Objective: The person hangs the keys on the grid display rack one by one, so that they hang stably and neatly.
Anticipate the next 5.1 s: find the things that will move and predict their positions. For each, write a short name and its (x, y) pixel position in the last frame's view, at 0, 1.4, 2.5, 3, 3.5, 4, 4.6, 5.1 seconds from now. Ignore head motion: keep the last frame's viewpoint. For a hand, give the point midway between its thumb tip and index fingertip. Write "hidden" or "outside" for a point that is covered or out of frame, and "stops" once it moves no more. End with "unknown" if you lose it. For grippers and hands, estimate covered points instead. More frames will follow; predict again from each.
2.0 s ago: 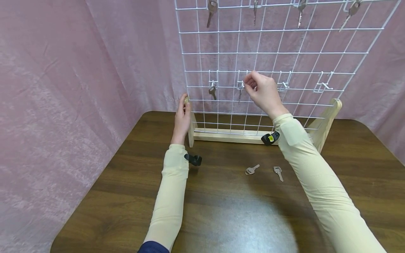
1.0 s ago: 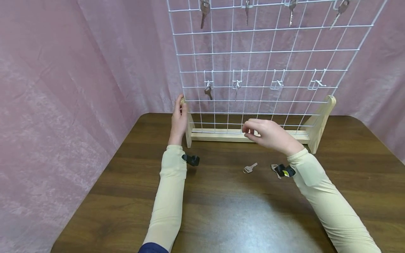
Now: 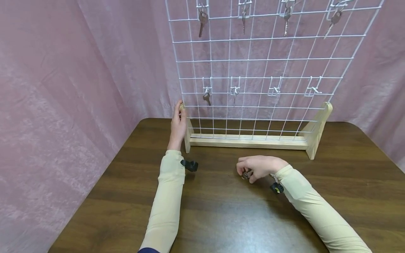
silver key with ring: (247, 174) (254, 165) (263, 141) (268, 135) (276, 127) (279, 122) (282, 105) (280, 98)
right hand: (245, 179) (252, 163) (261, 134) (266, 126) (275, 118) (279, 115) (284, 94) (280, 89)

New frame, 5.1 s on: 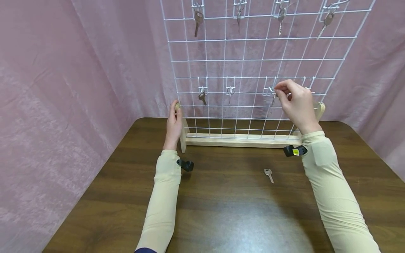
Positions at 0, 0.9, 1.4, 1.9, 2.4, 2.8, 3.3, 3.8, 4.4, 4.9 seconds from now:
right hand: (274, 89) (270, 93) (268, 91) (268, 90) (269, 90) (271, 109) (271, 133) (265, 143) (263, 165) (266, 174)

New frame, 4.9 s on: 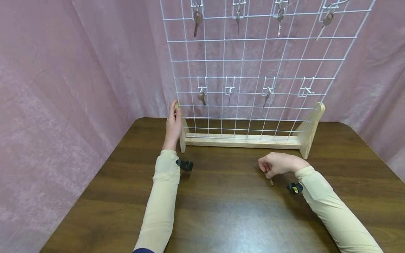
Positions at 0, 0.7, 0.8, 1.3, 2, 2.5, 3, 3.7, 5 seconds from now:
silver key with angular head: (270, 179) (271, 176) (271, 177) (271, 172) (263, 167) (269, 159) (269, 150) (282, 135) (321, 104)
right hand: (265, 174) (266, 171) (266, 171) (267, 166) (266, 161) (270, 153) (269, 143) (282, 128) (326, 96)

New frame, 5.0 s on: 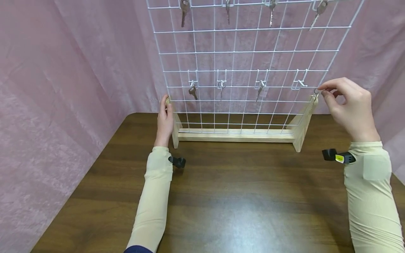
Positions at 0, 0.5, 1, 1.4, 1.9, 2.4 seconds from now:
silver key with angular head: (315, 98) (307, 92) (304, 92) (300, 92) (297, 93) (296, 92)
right hand: (320, 89) (309, 85) (306, 86) (302, 86) stops

